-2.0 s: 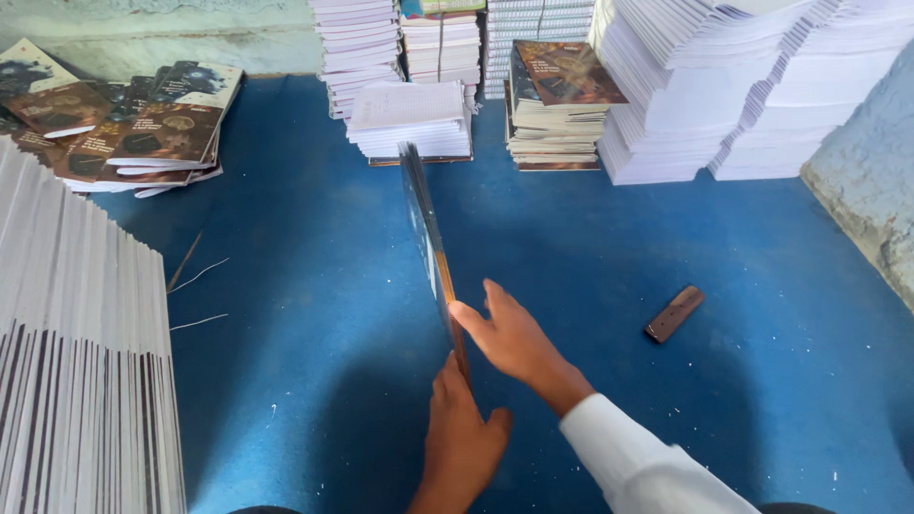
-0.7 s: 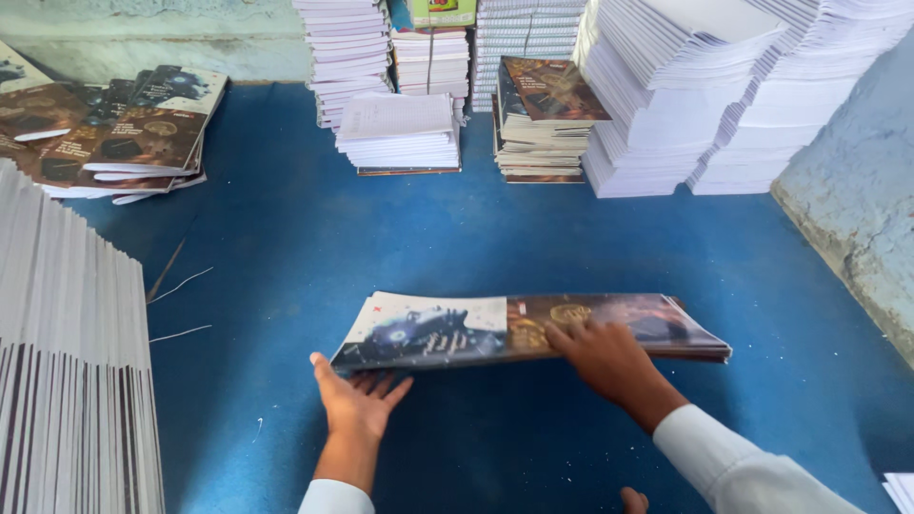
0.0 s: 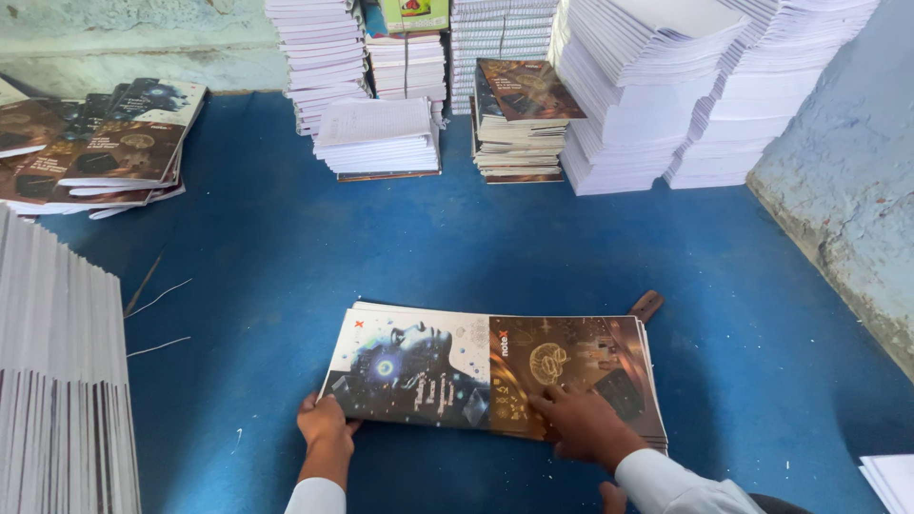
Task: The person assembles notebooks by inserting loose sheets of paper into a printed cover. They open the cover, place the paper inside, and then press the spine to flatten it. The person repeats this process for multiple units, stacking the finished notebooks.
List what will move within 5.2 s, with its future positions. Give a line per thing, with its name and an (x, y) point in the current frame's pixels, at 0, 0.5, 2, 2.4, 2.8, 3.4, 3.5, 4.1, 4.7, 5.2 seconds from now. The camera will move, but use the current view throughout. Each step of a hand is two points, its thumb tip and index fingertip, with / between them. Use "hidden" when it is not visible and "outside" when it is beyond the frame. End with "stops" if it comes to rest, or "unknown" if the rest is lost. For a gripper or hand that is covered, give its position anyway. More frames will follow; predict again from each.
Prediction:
bundle of long blue and brown printed notebook covers: (488, 371) (493, 374) (497, 388) (485, 327) (476, 317) (478, 346) (479, 346) (478, 354) (467, 308) (468, 270)
left hand: (332, 398)/(320, 389) (340, 391)/(327, 384) (348, 389)/(335, 394) (339, 359)/(335, 351) (326, 379)/(314, 357) (313, 373)/(300, 349) (309, 369)/(301, 350) (311, 372)/(303, 352) (362, 354)/(353, 350) (416, 341)/(419, 319)
right hand: (555, 445)/(528, 400) (637, 373)/(669, 387) (639, 367)/(636, 366) (631, 324)/(629, 310) (630, 329)/(631, 312) (640, 322)/(636, 306) (643, 314)/(644, 294) (509, 342)/(507, 316) (514, 304)/(523, 306) (521, 285)/(512, 277)

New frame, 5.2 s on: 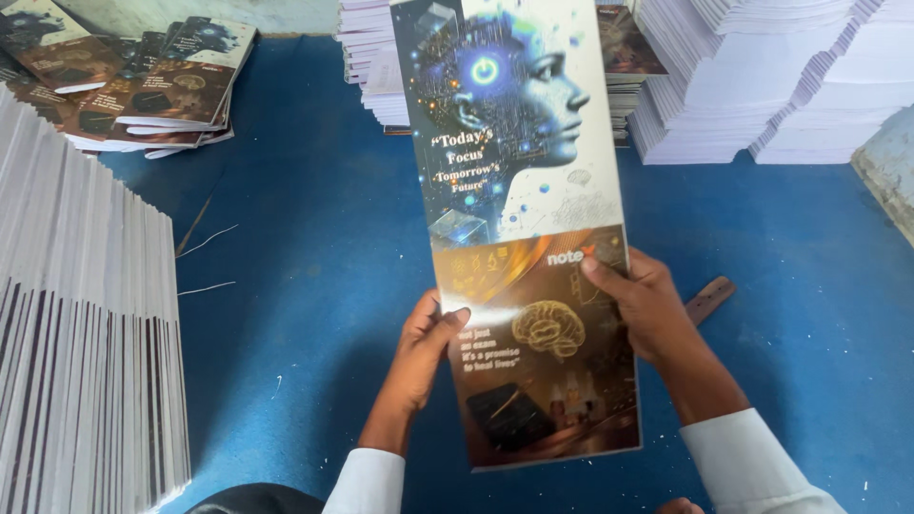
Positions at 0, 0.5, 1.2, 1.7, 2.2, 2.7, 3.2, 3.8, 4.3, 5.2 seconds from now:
bundle of long blue and brown printed notebook covers: (527, 240) (479, 275) (484, 286) (484, 284) (491, 289) (499, 288) stops
left hand: (463, 312)/(466, 288) (451, 298)/(446, 253) (475, 309)/(458, 270) (484, 306)/(460, 264) (496, 314)/(487, 284) (508, 333)/(501, 303) stops
right hand: (588, 262)/(576, 252) (530, 292)/(532, 285) (498, 307)/(484, 294) (499, 308)/(484, 287) (511, 298)/(501, 285) (512, 322)/(516, 298) (504, 320)/(512, 298) (506, 319)/(514, 297) (511, 319)/(516, 296) (513, 316)/(506, 302)

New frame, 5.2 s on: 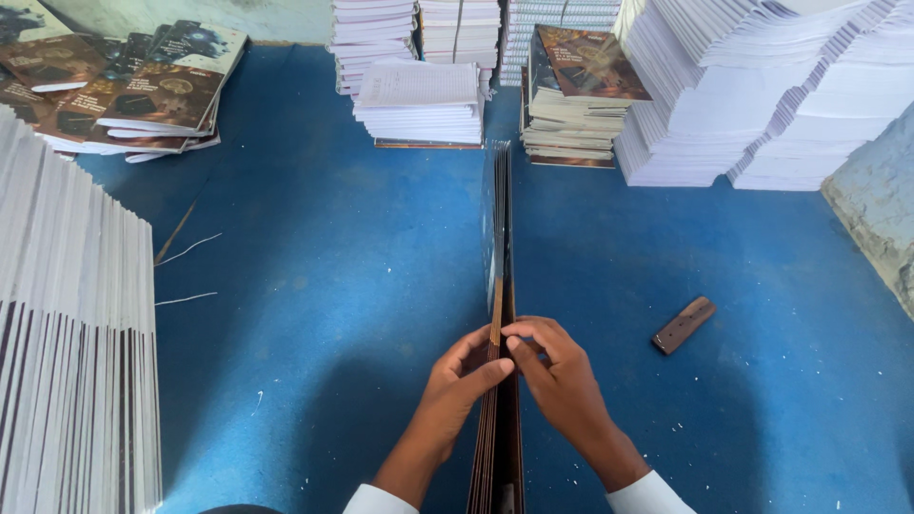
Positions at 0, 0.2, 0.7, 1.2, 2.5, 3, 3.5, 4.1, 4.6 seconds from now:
right hand: (512, 340)/(503, 326) (511, 341)/(507, 313) (529, 340)/(521, 304) (571, 337)/(569, 300) (508, 337)/(557, 307) (538, 334)/(548, 284) (515, 329)/(540, 310) (501, 340)/(544, 311) (501, 340)/(545, 312)

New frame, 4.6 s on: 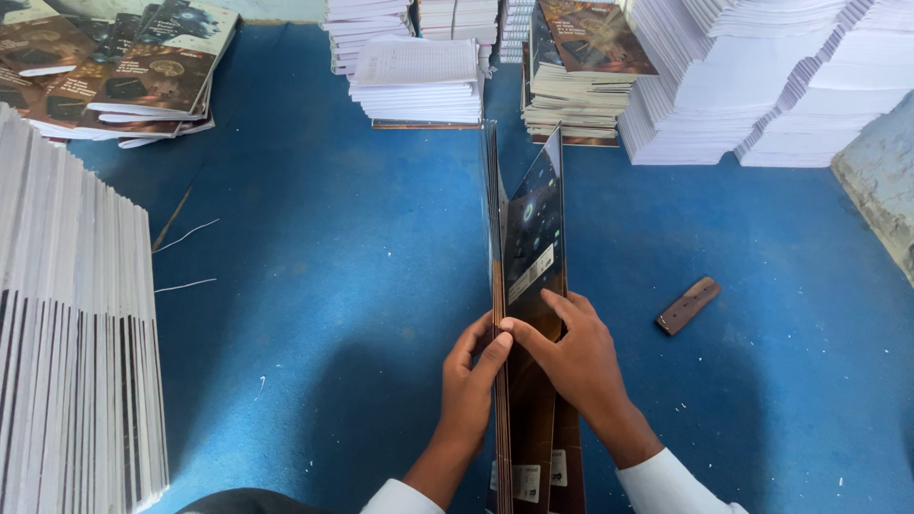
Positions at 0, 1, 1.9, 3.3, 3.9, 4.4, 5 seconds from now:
right hand: (506, 325)/(550, 295) (537, 320)/(552, 290) (548, 317)/(536, 296) (505, 327)/(544, 297) (525, 325)/(549, 292) (553, 321)/(547, 289) (559, 319)/(550, 289)

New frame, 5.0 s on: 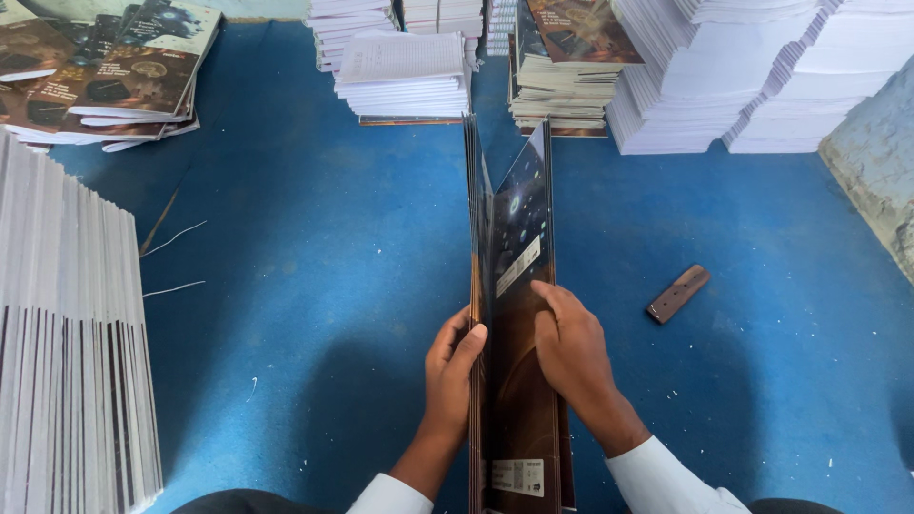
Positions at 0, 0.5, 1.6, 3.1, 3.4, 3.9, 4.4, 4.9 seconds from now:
right hand: (547, 310)/(539, 281) (497, 311)/(538, 281) (486, 320)/(535, 281) (518, 313)/(535, 276) (524, 315)/(534, 278) (533, 311)/(534, 276) (541, 311)/(532, 267) (532, 309)/(533, 280)

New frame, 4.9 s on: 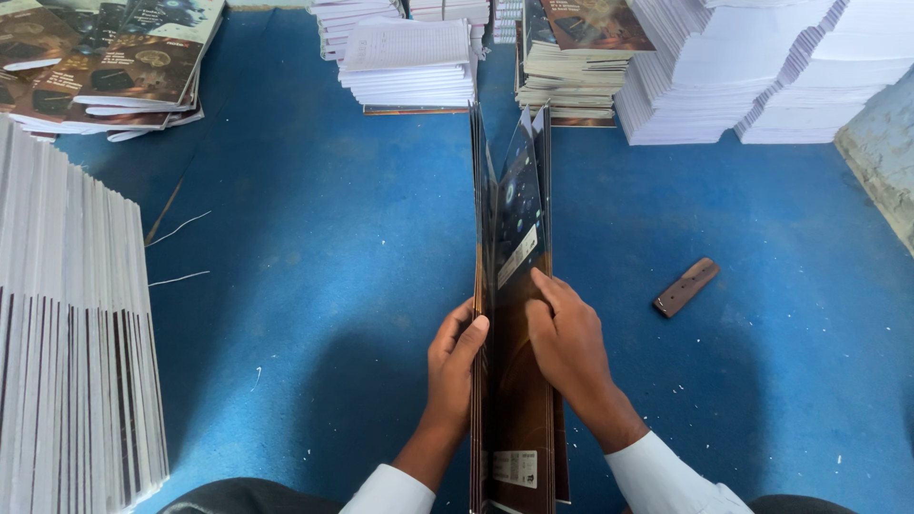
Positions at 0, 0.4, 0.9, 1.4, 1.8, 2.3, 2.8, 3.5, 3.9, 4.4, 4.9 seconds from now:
right hand: (536, 301)/(537, 272) (491, 310)/(541, 272) (491, 312)/(542, 272) (487, 316)/(540, 272) (488, 315)/(540, 273) (489, 316)/(539, 271) (490, 314)/(537, 270) (507, 309)/(537, 265) (529, 304)/(515, 278) (517, 294)/(518, 279) (492, 309)/(524, 282)

